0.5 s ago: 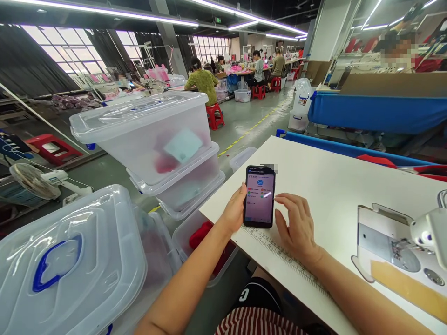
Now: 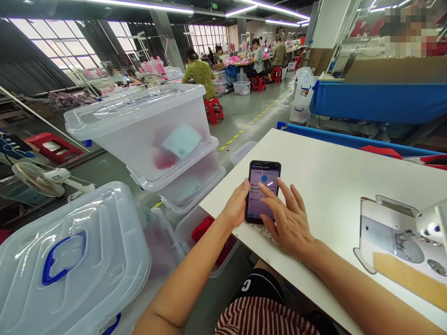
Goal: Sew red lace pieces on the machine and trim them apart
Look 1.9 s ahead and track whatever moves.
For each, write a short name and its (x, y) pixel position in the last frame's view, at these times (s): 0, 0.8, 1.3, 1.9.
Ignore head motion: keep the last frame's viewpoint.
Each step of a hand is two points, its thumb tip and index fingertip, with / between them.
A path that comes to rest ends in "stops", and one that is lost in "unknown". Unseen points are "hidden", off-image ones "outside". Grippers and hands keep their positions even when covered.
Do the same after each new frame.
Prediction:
left hand: (250, 176)/(263, 177) (244, 176)/(260, 178) (244, 176)/(258, 178) (257, 184)/(274, 184)
right hand: (265, 211)/(260, 202) (287, 196)/(288, 184) (285, 197)/(285, 185) (253, 222)/(276, 187)

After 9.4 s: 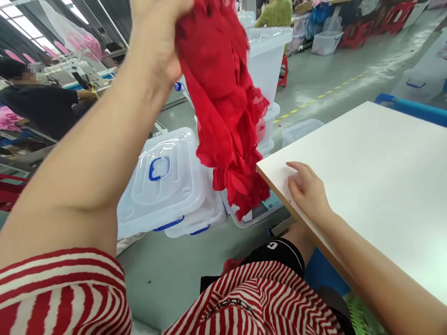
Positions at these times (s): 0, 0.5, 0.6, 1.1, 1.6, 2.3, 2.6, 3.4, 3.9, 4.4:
bundle of red lace pieces: hidden (233, 166) (233, 170) (248, 158) (264, 148) (264, 164) (265, 166) (264, 171) (235, 176) (256, 166)
thin white tie band: hidden hidden hidden hidden hidden (266, 154) (266, 155) (257, 160) (244, 171) hidden
right hand: (292, 180)/(285, 168) (241, 156)/(247, 142) (240, 160)/(245, 146) (244, 165)/(253, 149) (247, 160)/(252, 140) (253, 161)/(259, 157) (253, 162)/(257, 159) (250, 168)/(253, 169) (246, 200)/(237, 188) (263, 163)/(257, 157)

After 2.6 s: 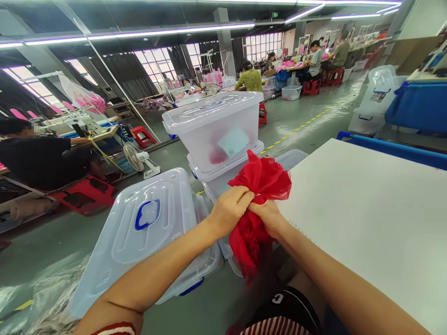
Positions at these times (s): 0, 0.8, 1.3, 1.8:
bundle of red lace pieces: (256, 210) (255, 214) (231, 229) (248, 214)
thin white tie band: (256, 195) (249, 201) (238, 213) hidden
left hand: (251, 198)/(253, 198) (246, 201)/(246, 206) (229, 179)/(221, 189) (222, 199)/(217, 200)
right hand: (245, 203)/(249, 199) (243, 209)/(247, 208) (243, 246)/(233, 233) (255, 204)/(249, 197)

